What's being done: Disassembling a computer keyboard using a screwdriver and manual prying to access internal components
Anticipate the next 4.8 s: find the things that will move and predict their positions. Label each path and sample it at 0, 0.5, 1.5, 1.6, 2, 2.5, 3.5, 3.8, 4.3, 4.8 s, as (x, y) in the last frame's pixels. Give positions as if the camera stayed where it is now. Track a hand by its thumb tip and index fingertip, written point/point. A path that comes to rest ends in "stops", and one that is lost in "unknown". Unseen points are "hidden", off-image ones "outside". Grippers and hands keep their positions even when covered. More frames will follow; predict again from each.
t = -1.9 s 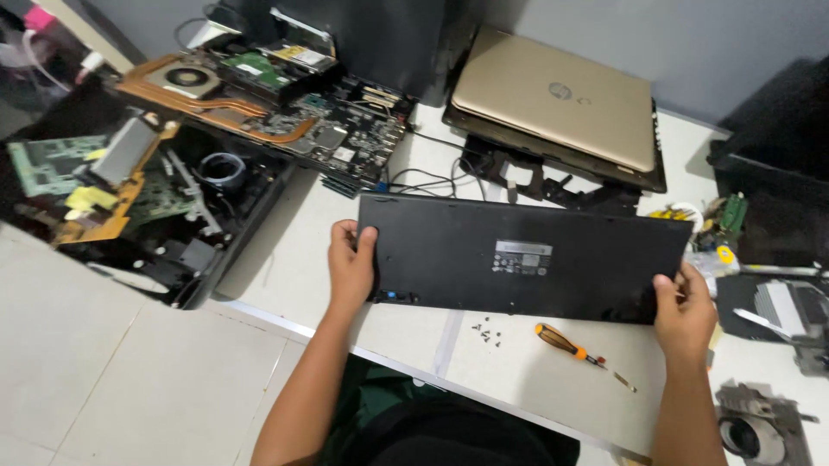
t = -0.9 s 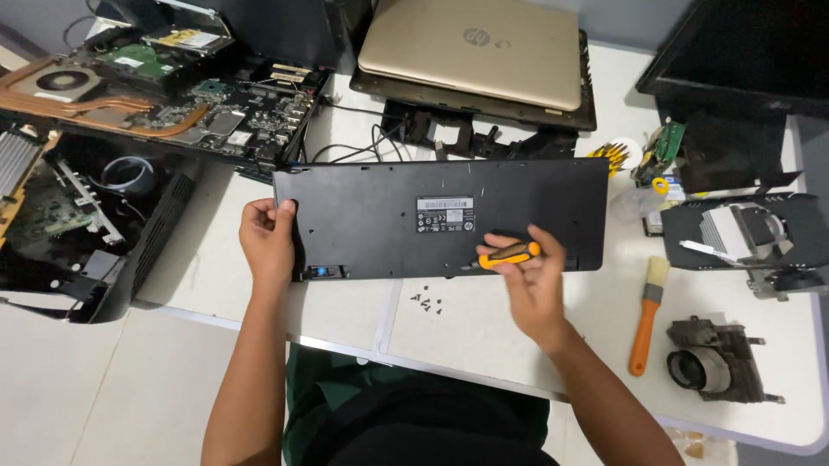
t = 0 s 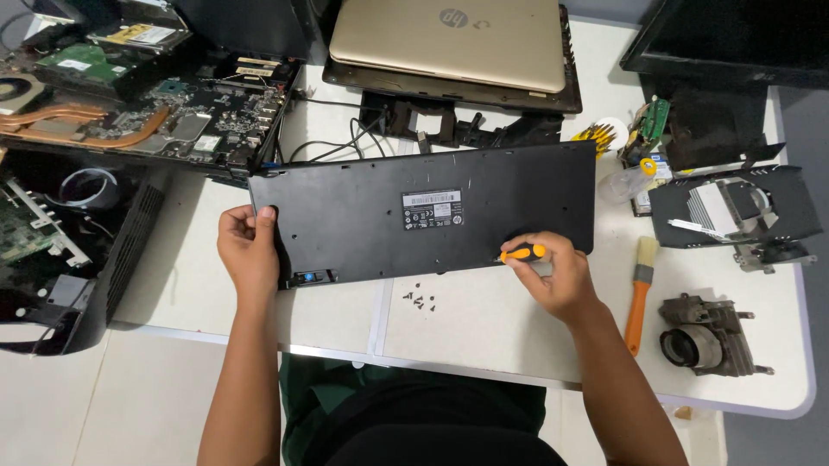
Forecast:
orange and black screwdriver: (521, 254) (523, 244) (529, 279) (526, 286) (515, 265) (513, 267) (519, 269) (516, 267) stops
right hand: (507, 258)/(525, 239) (511, 248)/(534, 224) (510, 281)/(526, 283) (510, 287)/(526, 295) (499, 266)/(517, 252) (502, 270)/(511, 257) (515, 279)/(529, 266) (517, 281)/(529, 259) (519, 279)/(524, 269) (510, 275)/(519, 257)

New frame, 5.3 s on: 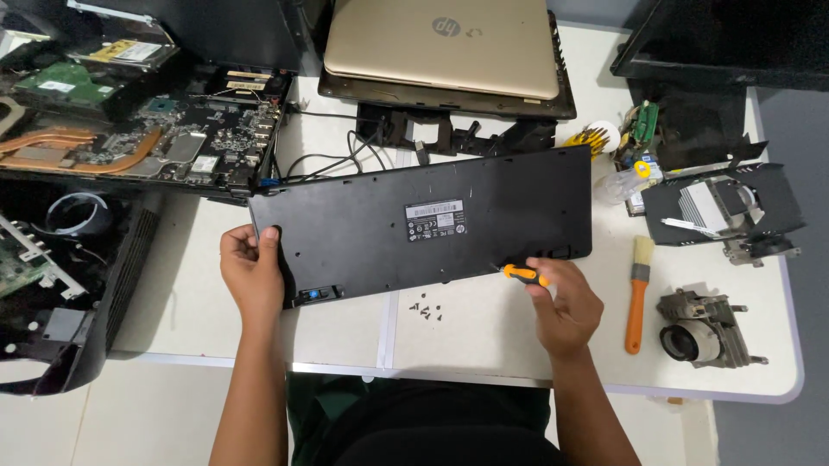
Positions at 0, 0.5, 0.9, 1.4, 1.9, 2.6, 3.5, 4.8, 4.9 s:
orange and black screwdriver: (521, 273) (524, 268) (527, 272) (530, 267) (537, 269) (518, 285) (523, 277) (515, 296) (514, 293)
right hand: (533, 285)/(545, 267) (534, 278)/(550, 259) (532, 279)/(557, 271) (544, 280)/(560, 263) (556, 274)/(573, 263) (502, 273)/(504, 263) (514, 273)/(511, 267) (508, 288)/(497, 277) (507, 281)/(498, 269)

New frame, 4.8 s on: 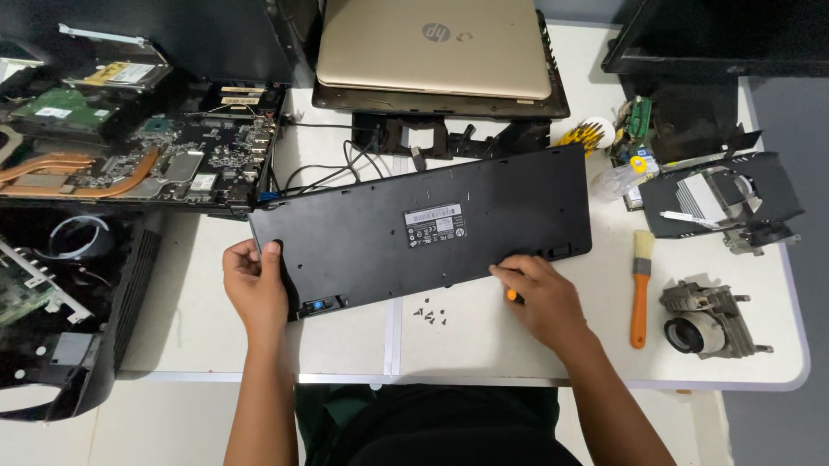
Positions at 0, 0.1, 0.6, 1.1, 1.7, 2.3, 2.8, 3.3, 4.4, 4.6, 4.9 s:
orange and black screwdriver: (514, 295) (513, 293) (506, 283) (520, 278) (507, 284) (510, 280) (514, 282) (510, 280) (468, 321) (494, 300) (575, 251)
right hand: (507, 288)/(495, 277) (505, 281)/(496, 269) (502, 274)/(503, 273) (510, 271)/(508, 269) (505, 272)/(504, 272) (507, 268)/(512, 280) (504, 273)/(506, 274) (501, 274)/(505, 276) (455, 310)/(460, 317) (480, 291)/(478, 286) (551, 236)/(568, 213)

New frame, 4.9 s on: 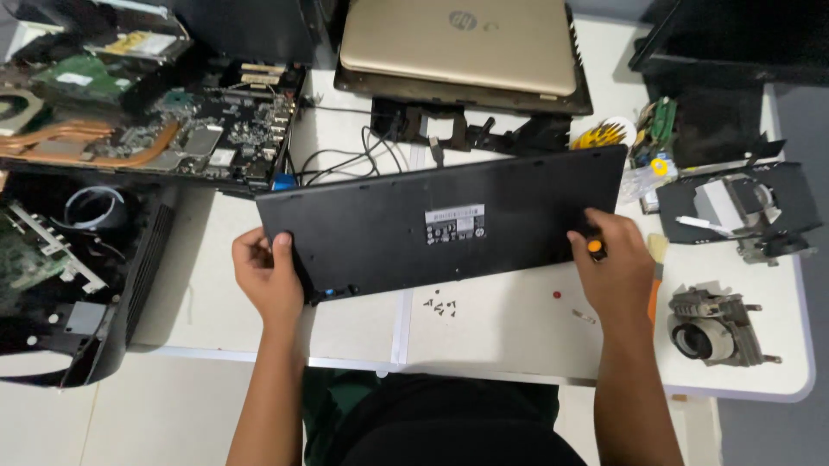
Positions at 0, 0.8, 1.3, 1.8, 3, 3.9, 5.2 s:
black computer keyboard: (447, 225) (466, 228) (500, 217) (498, 214) (498, 196) stops
orange and black screwdriver: (596, 249) (635, 235) (669, 241) (668, 238) (547, 224) (531, 238) (475, 179)
left hand: (282, 235)/(266, 233) (304, 232)/(275, 209) (328, 231)/(271, 199) (415, 208)/(425, 200) (431, 191)/(434, 172) (450, 202)/(430, 181) (444, 215)/(426, 208)
right hand: (572, 233)/(591, 210) (603, 229)/(639, 208) (633, 230)/(668, 207) (639, 227)/(675, 217) (527, 264)/(542, 223) (495, 276)/(520, 246) (439, 175)/(442, 180)

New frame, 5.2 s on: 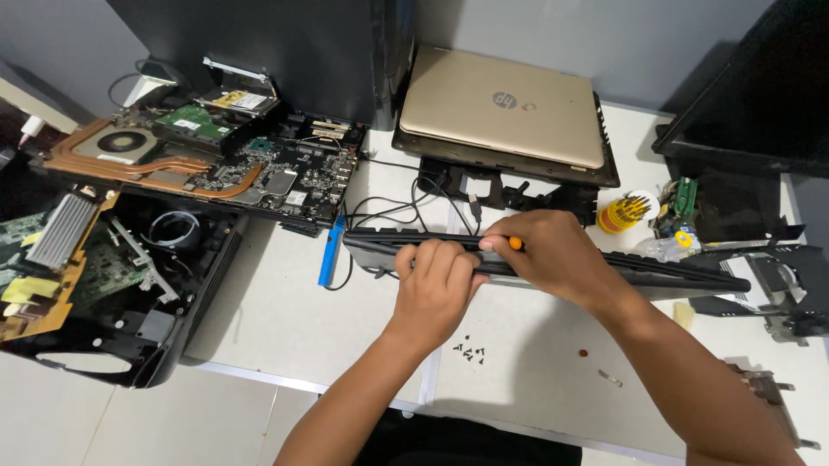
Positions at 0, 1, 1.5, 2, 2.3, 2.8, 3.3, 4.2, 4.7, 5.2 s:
black computer keyboard: (534, 265) (541, 275) (538, 266) (528, 257) (511, 243) (508, 238) (475, 234) (444, 229) (436, 230) (440, 236)
orange and black screwdriver: (516, 243) (521, 258) (511, 245) (515, 215) (535, 189) (535, 176) (500, 172) (546, 342) (575, 348) (589, 344)
left hand: (488, 273)/(470, 266) (383, 250)/(347, 227) (367, 242)/(357, 234) (367, 266)/(356, 225) (365, 263)/(355, 229) (360, 272)/(353, 233) (333, 274)/(317, 233) (292, 266)/(295, 259) stops
right hand: (484, 238)/(484, 242) (486, 254)/(486, 255) (480, 243)/(479, 244) (482, 228)/(483, 209) (504, 196)/(506, 182) (507, 181)/(506, 166) (470, 178)/(468, 160) (503, 351)/(508, 344) (571, 340)/(568, 333) (600, 318)/(598, 294)

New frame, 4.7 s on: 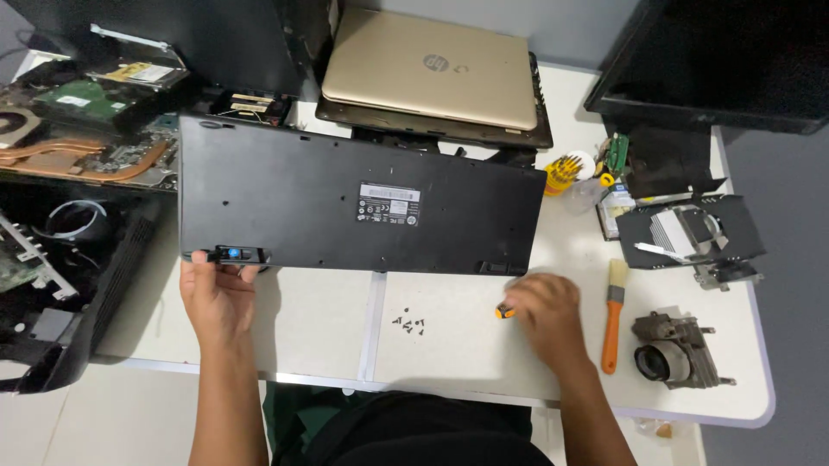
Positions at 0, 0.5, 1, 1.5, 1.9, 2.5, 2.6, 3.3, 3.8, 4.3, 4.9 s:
black computer keyboard: (365, 201) (367, 206) (377, 220) (457, 254) (471, 234) (468, 239) (468, 242) (462, 241) (464, 215) stops
orange and black screwdriver: (510, 309) (523, 305) (523, 305) (523, 305) (523, 305) (520, 307) (541, 304) (520, 289) (478, 294) (431, 280) (441, 289)
left hand: (195, 251)/(204, 244) (195, 247)/(205, 242) (213, 267)/(169, 222) (271, 258)/(255, 223) (284, 226)/(278, 210) (289, 222)/(291, 204) (289, 227)/(290, 210) (285, 220)/(274, 198) (367, 206)/(363, 190) (389, 264)/(389, 237) (387, 274)/(375, 269)
right hand: (509, 302)/(506, 296) (536, 278)/(535, 255) (534, 252)/(543, 226) (627, 286)/(628, 272) (632, 251)/(704, 221) (525, 318)/(515, 296) (538, 310)/(520, 296) (491, 297)/(550, 273) (468, 305)/(467, 293) (426, 287)/(419, 275) (408, 289)/(408, 266)

